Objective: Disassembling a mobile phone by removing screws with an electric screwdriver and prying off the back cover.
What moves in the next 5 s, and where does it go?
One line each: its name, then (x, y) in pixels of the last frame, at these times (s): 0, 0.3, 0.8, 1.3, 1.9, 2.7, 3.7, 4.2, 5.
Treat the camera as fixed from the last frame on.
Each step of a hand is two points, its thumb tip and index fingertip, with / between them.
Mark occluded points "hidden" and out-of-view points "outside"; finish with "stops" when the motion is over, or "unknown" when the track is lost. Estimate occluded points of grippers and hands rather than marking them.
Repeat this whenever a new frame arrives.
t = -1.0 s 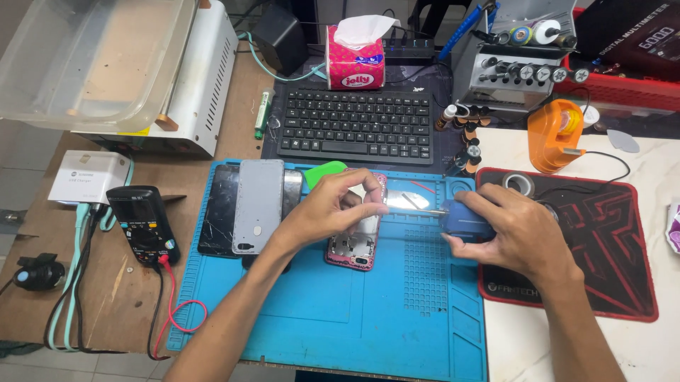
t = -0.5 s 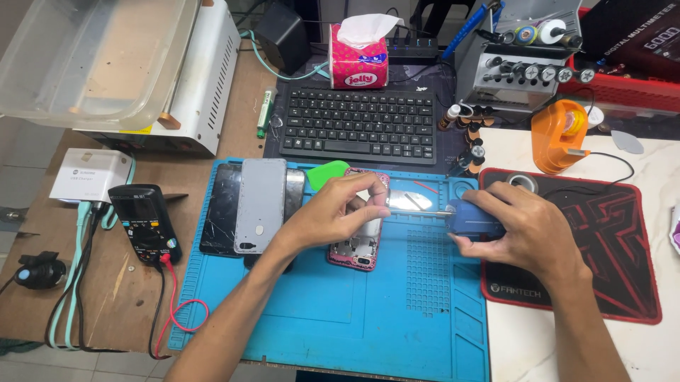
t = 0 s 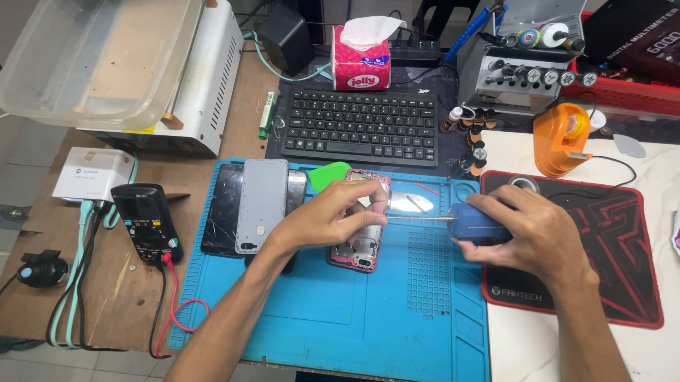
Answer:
blue electric screwdriver with long metal shaft: (476, 224) (478, 223) (482, 214) (482, 208) (476, 211) (453, 220) (454, 223) (456, 218) (454, 213)
left hand: (386, 219)/(371, 221) (385, 221)/(371, 222) (356, 168)/(360, 176) (387, 184)/(378, 187) (405, 187)/(404, 166) (375, 196)/(372, 189) (377, 199)/(370, 199) (387, 191)/(386, 188) (379, 184)/(379, 180)
right hand: (459, 236)/(473, 202) (461, 236)/(473, 201) (459, 229)/(483, 196) (457, 218)/(483, 186) (450, 225)/(472, 190) (431, 234)/(446, 198) (433, 238)/(447, 205) (434, 232)/(450, 199) (432, 226)/(451, 193)

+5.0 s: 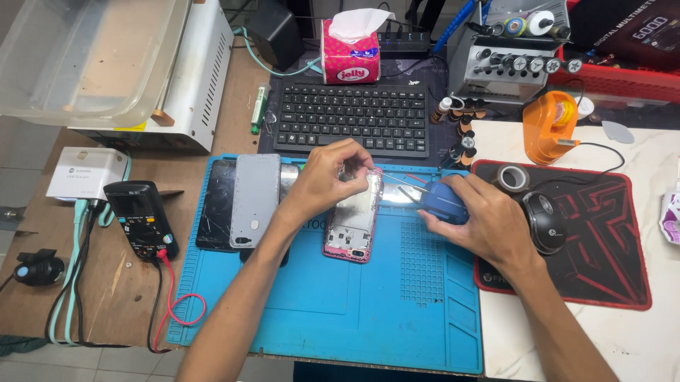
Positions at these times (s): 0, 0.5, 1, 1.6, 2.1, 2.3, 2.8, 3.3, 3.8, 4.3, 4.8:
blue electric screwdriver with long metal shaft: (444, 202) (444, 201) (446, 203) (450, 206) (457, 198) (457, 196) (456, 194) (454, 195) (452, 194) (452, 196) (443, 197)
left hand: (369, 174)/(369, 171) (367, 172)/(369, 170) (375, 180)/(374, 170) (370, 181)/(368, 179) (367, 159)/(367, 160) (395, 178)/(395, 180) (406, 189)/(407, 190) (395, 187)/(410, 183) (400, 192)/(418, 178) (404, 195)/(418, 187) (361, 198)/(360, 163)
right hand: (423, 215)/(441, 183) (422, 214)/(442, 183) (424, 217)/(445, 186) (430, 221)/(444, 186) (434, 211)/(450, 178) (432, 206)/(452, 175) (431, 202)/(457, 171) (436, 209)/(457, 178) (436, 203)/(453, 173) (438, 201)/(450, 173) (426, 208)/(440, 177)

